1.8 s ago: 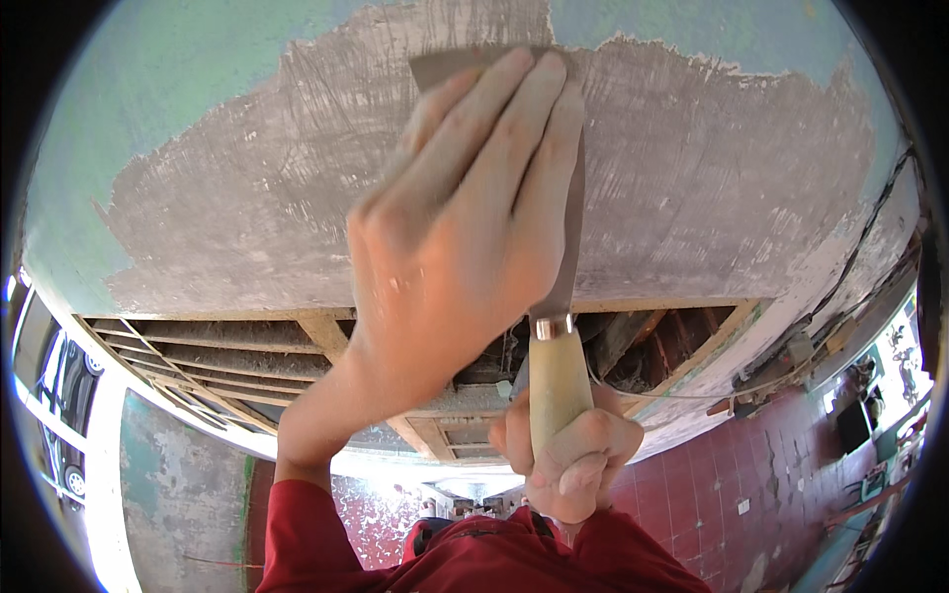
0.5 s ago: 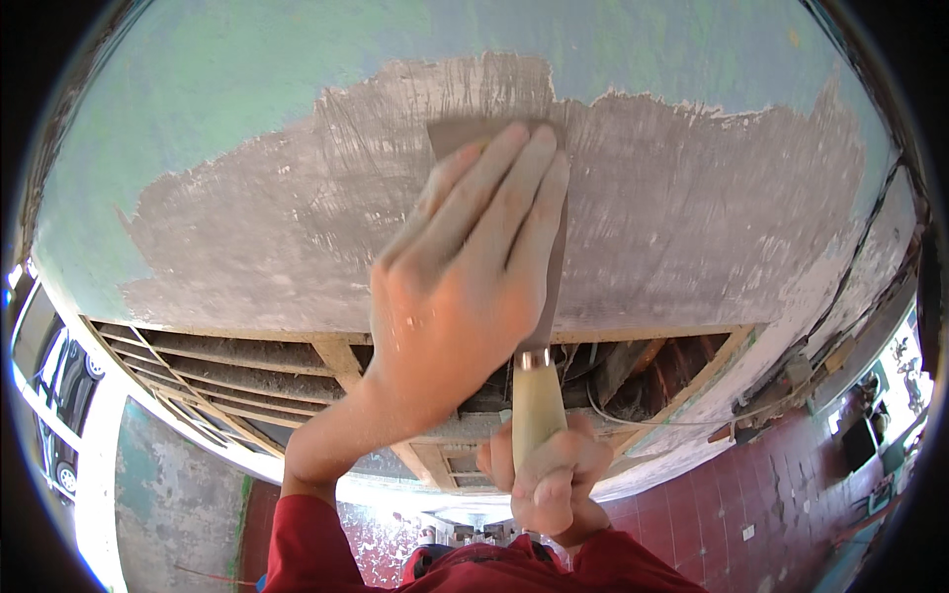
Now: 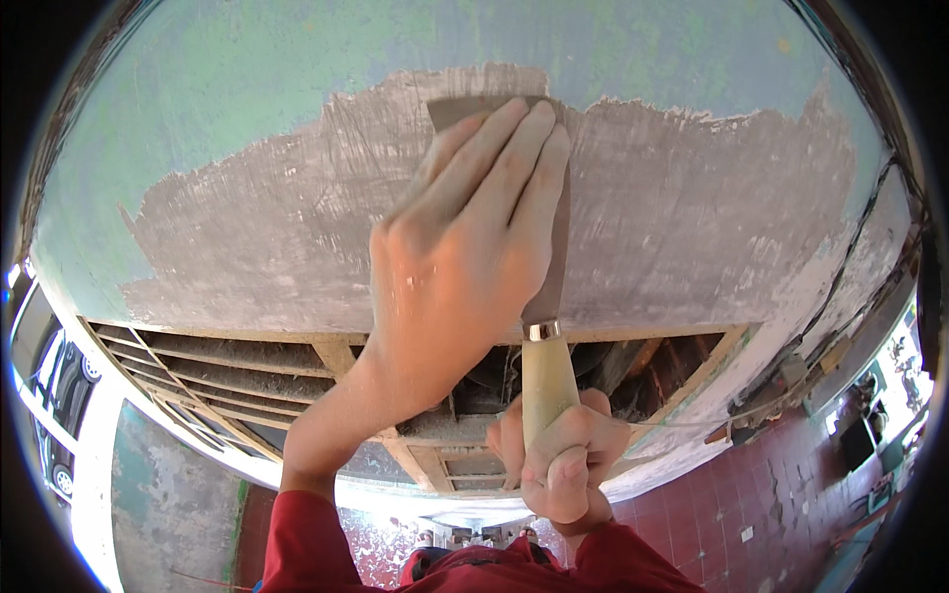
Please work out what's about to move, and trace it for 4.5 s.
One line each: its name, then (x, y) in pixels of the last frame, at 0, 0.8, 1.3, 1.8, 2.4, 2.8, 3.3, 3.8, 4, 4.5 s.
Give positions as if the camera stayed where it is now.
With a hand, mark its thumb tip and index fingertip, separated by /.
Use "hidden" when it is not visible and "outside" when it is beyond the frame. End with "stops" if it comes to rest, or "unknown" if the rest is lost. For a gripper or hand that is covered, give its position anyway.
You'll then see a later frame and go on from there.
metal paint scraper with pale yellow handle: (544, 301) (539, 296) (540, 316) (550, 279) (544, 314) (546, 292) (539, 288) (549, 291) (543, 306) (560, 293)
left hand: (517, 211)/(550, 138) (516, 196)/(544, 141) (517, 211)/(546, 150) (516, 175)/(545, 121) (515, 204)/(547, 135) (509, 191)/(542, 120) (504, 191)/(539, 124) (511, 190)/(551, 121) (512, 199)/(552, 133) (527, 184)/(553, 133)
right hand: (562, 487)/(528, 475) (527, 468)/(515, 469) (562, 477)/(530, 468) (581, 454)/(536, 451) (577, 475)/(534, 461) (586, 476)/(537, 462) (577, 456)/(536, 461) (581, 473)/(538, 464) (577, 483)/(535, 466) (591, 467)/(551, 462)

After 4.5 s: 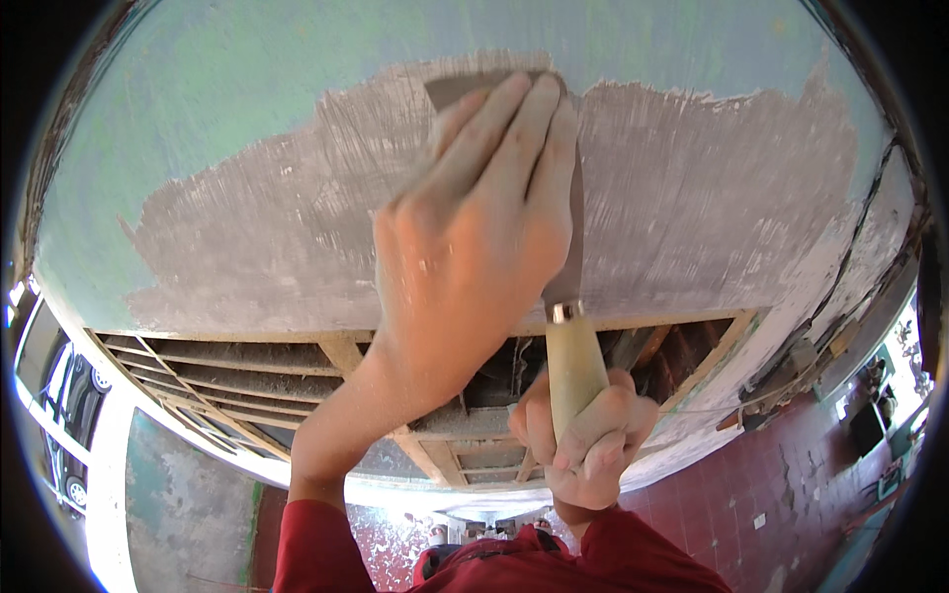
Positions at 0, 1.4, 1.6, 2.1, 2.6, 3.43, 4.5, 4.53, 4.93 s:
metal paint scraper with pale yellow handle: (564, 283) (558, 265) (555, 304) (546, 256) (510, 290) (489, 257) (478, 290) (474, 302) (479, 283)
left hand: (525, 173)/(549, 119) (514, 165)/(546, 95) (516, 180)/(542, 125) (511, 154)/(537, 98) (486, 175)/(522, 105) (471, 152)/(503, 87) (486, 178)/(513, 129) (486, 183)/(515, 137) (489, 157)/(519, 115)
right hand: (600, 462)/(560, 456) (601, 455)/(554, 451) (598, 474)/(554, 463) (562, 451)/(532, 443) (530, 473)/(507, 455) (476, 459)/(477, 451) (446, 457)/(457, 449) (444, 457)/(454, 449) (457, 444)/(461, 444)

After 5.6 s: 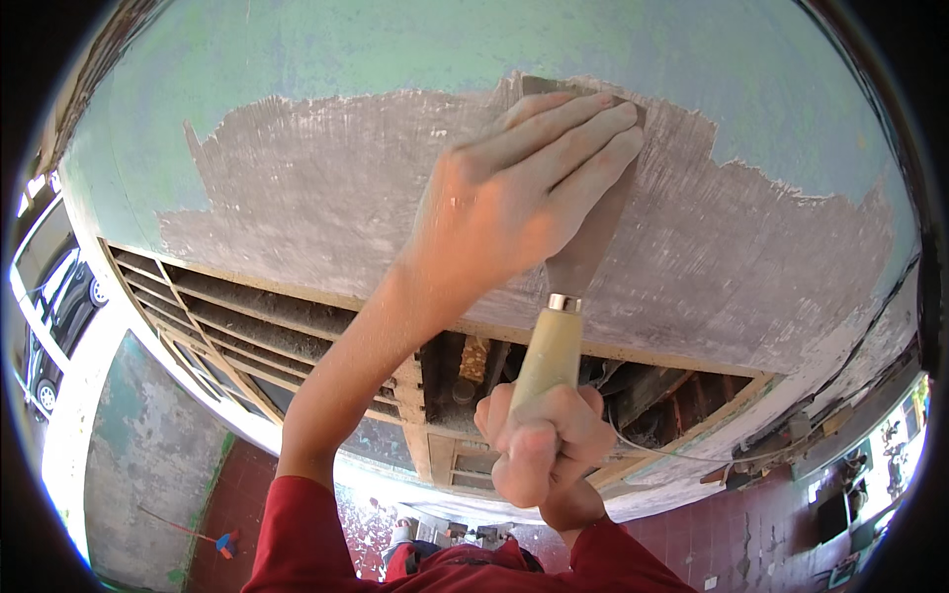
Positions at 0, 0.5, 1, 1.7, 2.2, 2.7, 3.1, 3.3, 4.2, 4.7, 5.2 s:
metal paint scraper with pale yellow handle: (569, 277) (530, 298) (463, 259) (475, 269) (486, 257) (488, 289) (493, 267) (481, 283) (504, 261) (502, 279) (518, 267)
left hand: (587, 178)/(622, 145) (541, 180)/(580, 144) (484, 144)/(514, 105) (491, 160)/(522, 120) (495, 142)/(529, 105) (499, 159)/(535, 121) (500, 145)/(537, 105) (501, 154)/(533, 116) (519, 139)/(557, 105) (505, 154)/(545, 112) (521, 146)/(563, 109)
right hand: (492, 435)/(493, 445) (475, 436)/(478, 447) (410, 423)/(415, 436) (418, 428)/(424, 439) (425, 430)/(434, 441) (429, 435)/(437, 447) (428, 435)/(442, 450) (439, 442)/(450, 449) (433, 435)/(454, 445) (438, 437)/(454, 443) (466, 441)/(476, 446)

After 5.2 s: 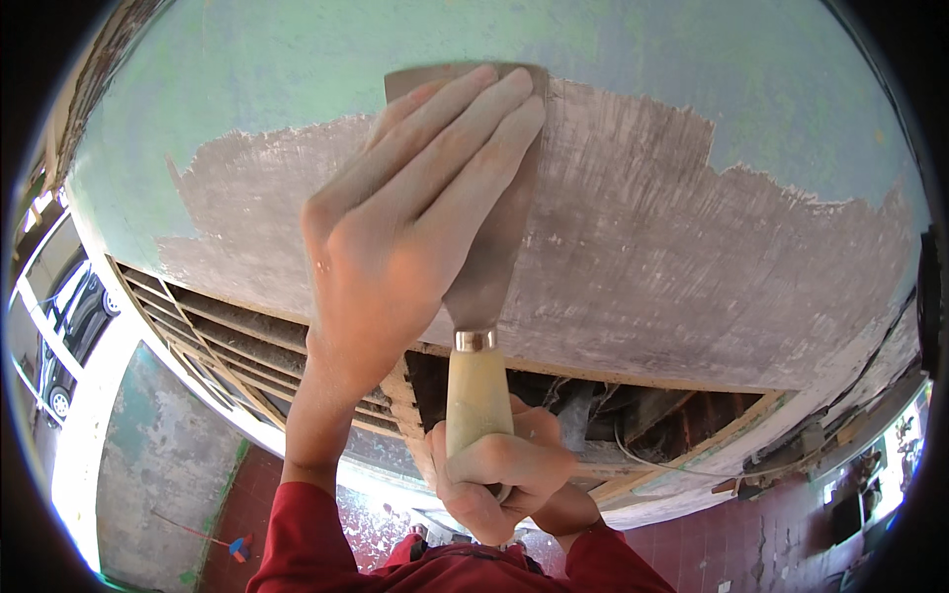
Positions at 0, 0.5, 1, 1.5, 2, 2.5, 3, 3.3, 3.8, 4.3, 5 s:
metal paint scraper with pale yellow handle: (476, 308) (433, 424) (433, 482) (408, 476) (428, 480) (412, 484) (386, 489) (381, 512) (403, 503) (414, 371) (410, 327)
left hand: (484, 164)/(525, 119) (392, 330)/(398, 303) (307, 467)/(328, 448) (360, 442)/(396, 436) (395, 435)/(430, 438) (369, 439)/(425, 436) (348, 462)/(306, 447) (376, 482)/(357, 471) (395, 465)/(390, 448) (415, 275)/(426, 218) (412, 209)/(432, 138)
right hand: (429, 484)/(441, 489) (455, 515)/(440, 504) (473, 524)/(459, 485) (436, 524)/(422, 480) (444, 513)/(416, 498) (426, 508)/(404, 499) (397, 512)/(379, 509) (389, 534)/(373, 535) (406, 535)/(391, 525) (400, 469)/(423, 357) (396, 444)/(436, 291)

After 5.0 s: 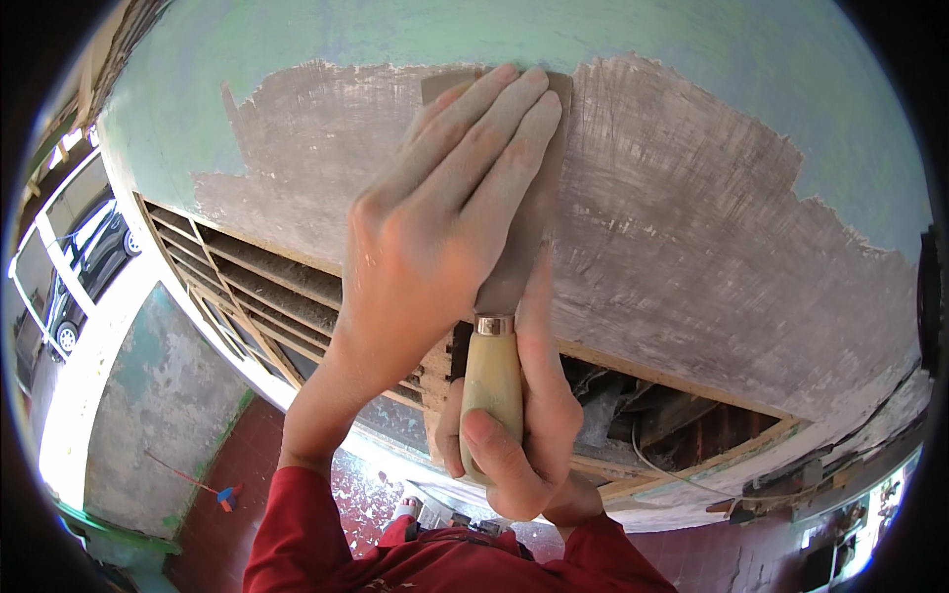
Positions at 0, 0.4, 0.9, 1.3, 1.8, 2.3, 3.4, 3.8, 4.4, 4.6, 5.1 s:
metal paint scraper with pale yellow handle: (498, 294) (511, 252) (503, 296) (517, 275) (516, 297) (530, 270) (526, 289) (535, 303) (625, 351) (700, 338) (689, 358)
left hand: (515, 172)/(555, 105) (524, 146)/(560, 75) (522, 163)/(557, 100) (543, 158)/(579, 94) (537, 155)/(575, 100) (543, 140)/(592, 81) (549, 153)/(587, 92) (547, 176)/(592, 116) (652, 235)/(707, 189) (727, 237)/(773, 191) (730, 239)/(775, 218)
right hand: (462, 417)/(520, 261) (471, 391)/(527, 230) (471, 413)/(526, 253) (477, 408)/(532, 253) (483, 414)/(536, 256) (499, 401)/(561, 232) (504, 392)/(564, 241) (476, 438)/(547, 290) (565, 462)/(622, 338) (663, 456)/(689, 338) (637, 479)/(684, 345)

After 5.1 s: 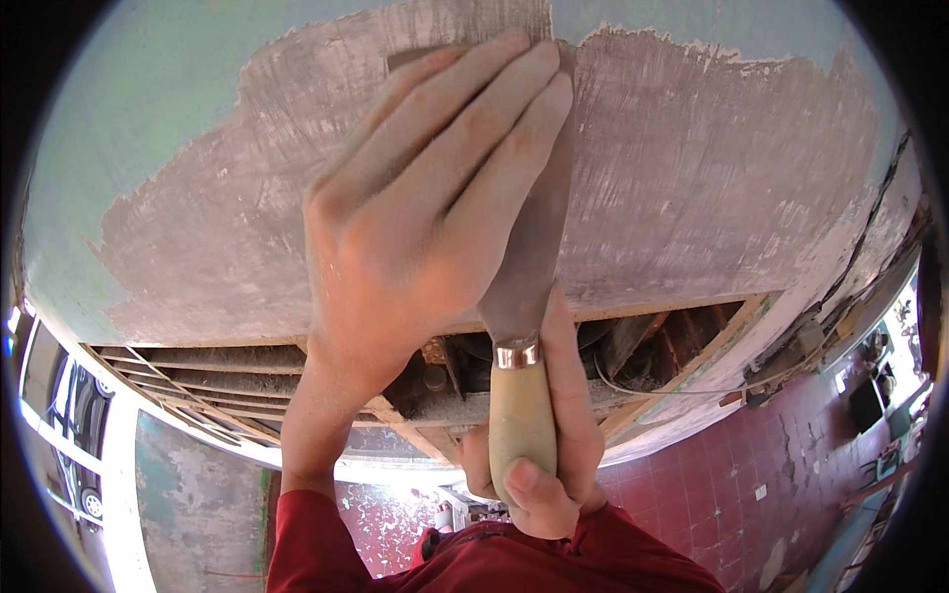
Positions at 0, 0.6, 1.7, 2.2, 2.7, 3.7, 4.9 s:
metal paint scraper with pale yellow handle: (516, 308) (527, 311) (535, 302) (545, 318) (548, 326) (555, 313) (561, 301)
left hand: (519, 144)/(556, 88) (530, 139)/(564, 83) (525, 158)/(551, 78) (526, 185)/(559, 110) (538, 186)/(561, 113) (543, 176)/(565, 103) (539, 154)/(566, 78)
right hand: (505, 466)/(543, 283) (512, 462)/(558, 284) (534, 464)/(546, 286) (538, 464)/(559, 291) (552, 454)/(556, 291) (551, 460)/(556, 283) (557, 453)/(557, 274)

